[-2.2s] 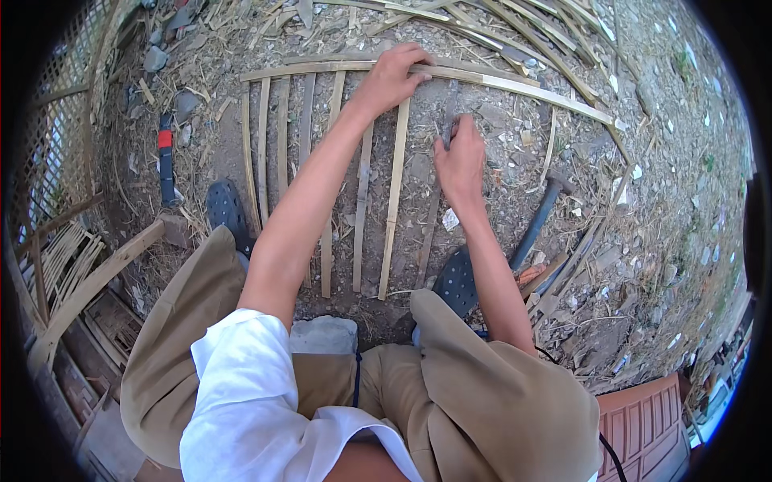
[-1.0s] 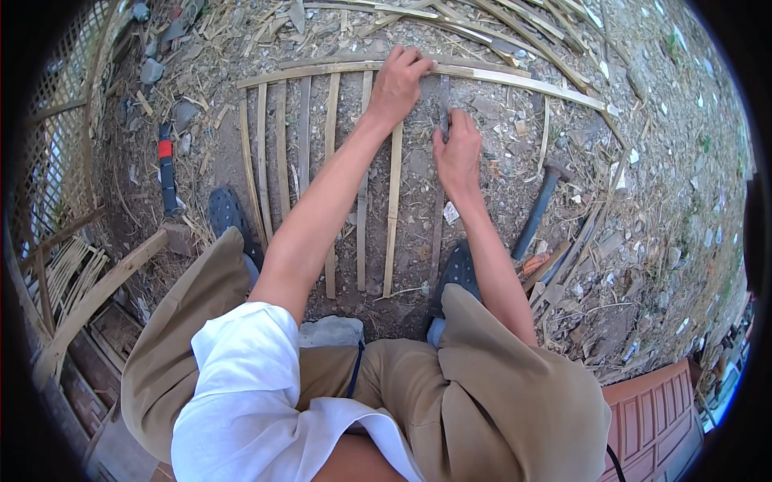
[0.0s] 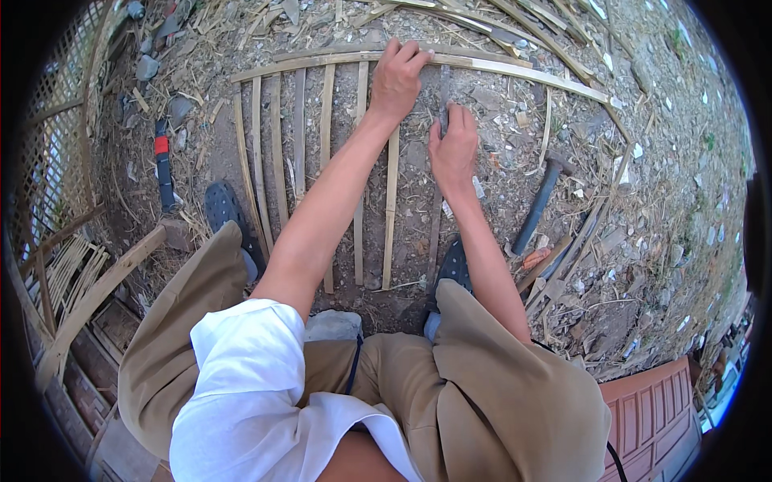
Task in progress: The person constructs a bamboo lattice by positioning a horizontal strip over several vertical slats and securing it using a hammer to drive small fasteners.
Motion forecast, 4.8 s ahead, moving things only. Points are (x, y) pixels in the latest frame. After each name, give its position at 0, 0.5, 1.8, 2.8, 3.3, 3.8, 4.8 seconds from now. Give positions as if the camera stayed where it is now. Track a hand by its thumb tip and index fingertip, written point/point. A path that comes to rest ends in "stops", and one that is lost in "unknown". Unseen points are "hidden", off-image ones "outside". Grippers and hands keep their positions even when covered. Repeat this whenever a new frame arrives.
left hand: (412, 66)/(431, 54) (410, 80)/(433, 53) (429, 91)/(441, 59) (426, 63)/(435, 49) (423, 55)/(432, 47) (423, 54)/(431, 48) (392, 119)/(392, 109)
right hand: (439, 123)/(448, 105) (440, 101)/(457, 68) (442, 101)/(451, 64) (438, 103)/(457, 96) (439, 100)/(456, 94) (440, 99)/(455, 95) (442, 99)/(459, 101)

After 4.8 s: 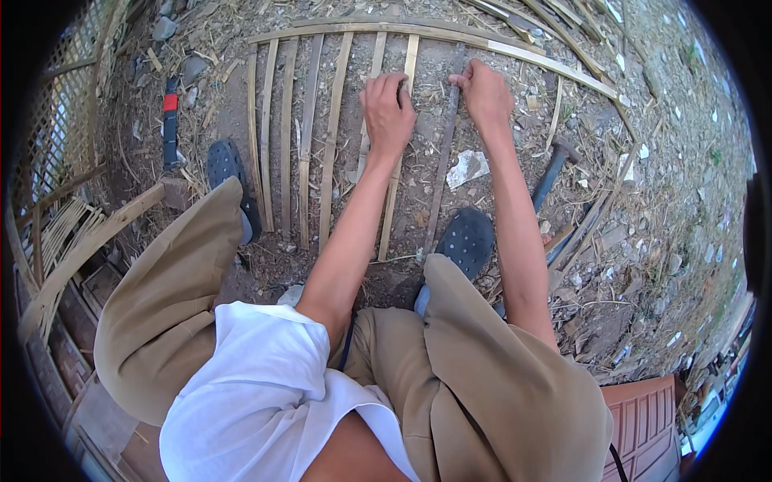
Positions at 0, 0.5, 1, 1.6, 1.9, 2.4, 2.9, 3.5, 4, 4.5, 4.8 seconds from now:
left hand: (404, 91)/(405, 81) (406, 86)/(405, 74) (412, 61)/(412, 31) (413, 56)/(415, 31) (430, 39)/(444, 26) (428, 32)/(440, 23) (367, 34)/(379, 18) (418, 68)/(412, 32) stops
right hand: (455, 77)/(471, 82) (451, 77)/(471, 77) (449, 78)/(468, 80) (452, 77)/(469, 78) (450, 75)/(469, 77) (450, 75)/(470, 79) (451, 74)/(469, 79) (452, 77)/(472, 80) (452, 74)/(472, 64) (453, 75)/(463, 45) (453, 75)/(464, 42)

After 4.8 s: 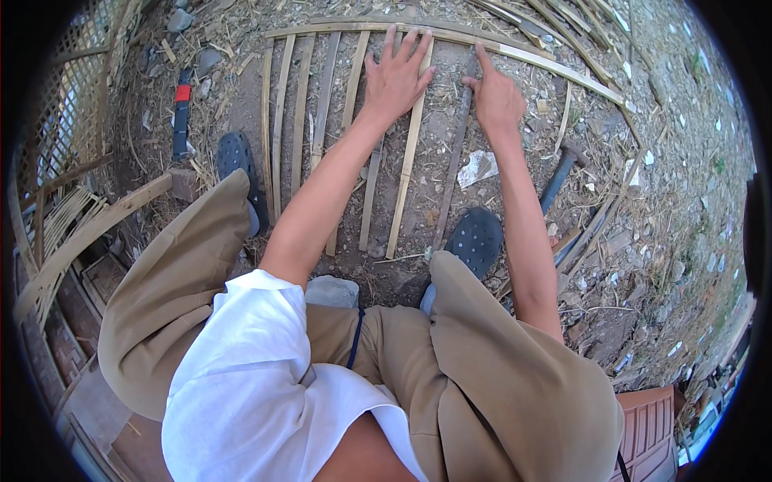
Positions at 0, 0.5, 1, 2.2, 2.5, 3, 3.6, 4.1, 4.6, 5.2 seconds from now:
small metal nail: hidden hidden hidden hidden hidden hidden hidden (447, 45) (439, 37) (439, 29)
left hand: (434, 69)/(429, 34) (433, 68)/(430, 33) (452, 79)/(448, 39) (468, 102)/(442, 35) (453, 88)/(443, 32) (425, 59)/(439, 34) (428, 67)/(430, 37) (429, 66)/(419, 38) (431, 66)/(422, 38) (431, 65)/(426, 41)
right hand: (465, 77)/(477, 46) (465, 78)/(476, 48) (465, 79)/(476, 48) (490, 107)/(491, 98) (470, 102)/(468, 94) (459, 106)/(459, 98) (464, 91)/(464, 82) (453, 49)/(454, 42) (453, 45)/(442, 38) (442, 30)/(441, 26)

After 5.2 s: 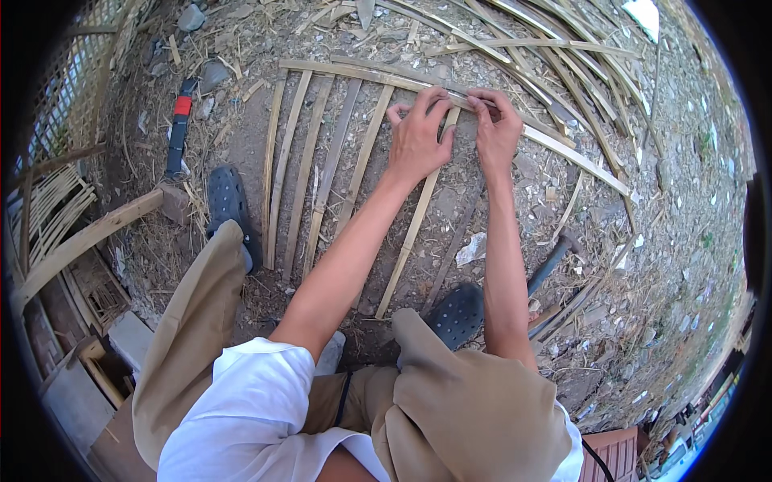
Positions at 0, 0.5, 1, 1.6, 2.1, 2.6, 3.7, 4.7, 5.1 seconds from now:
left hand: (451, 131)/(452, 105) (449, 150)/(450, 118) (443, 132)/(449, 103) (455, 101)/(458, 91) (455, 104)/(460, 94) (448, 96)/(454, 88) (457, 103)/(458, 94) stops
right hand: (471, 97)/(470, 92) (477, 96)/(478, 91) (464, 102)/(469, 92) (462, 105)/(471, 89) (460, 106)/(472, 87) (458, 106)/(469, 85) (494, 131)/(498, 105) (528, 282)/(534, 287) (531, 269)/(533, 272)

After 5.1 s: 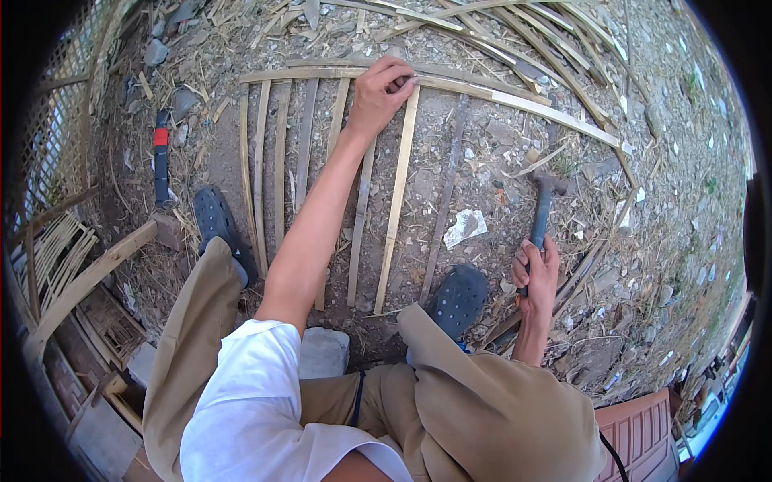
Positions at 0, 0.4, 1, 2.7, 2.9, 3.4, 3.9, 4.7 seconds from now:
hammer with dark blue handle: (540, 219) (541, 201) (445, 109) (439, 115) (434, 115) (432, 112) (435, 111) (440, 112)
right hand: (526, 241)/(530, 243) (518, 232)/(525, 234) (455, 138)/(468, 136) (453, 145)/(465, 148) stops

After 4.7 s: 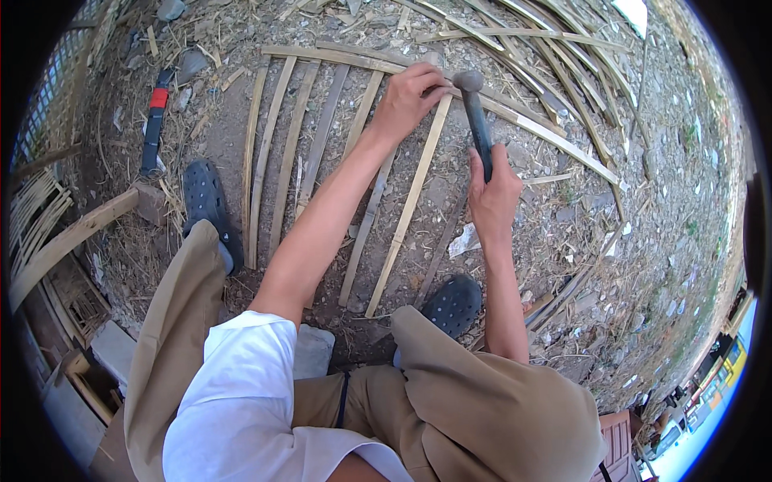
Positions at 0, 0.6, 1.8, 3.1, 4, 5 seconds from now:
left hand: (448, 91)/(444, 84) (432, 112)/(446, 91) (412, 112)/(445, 89) stops

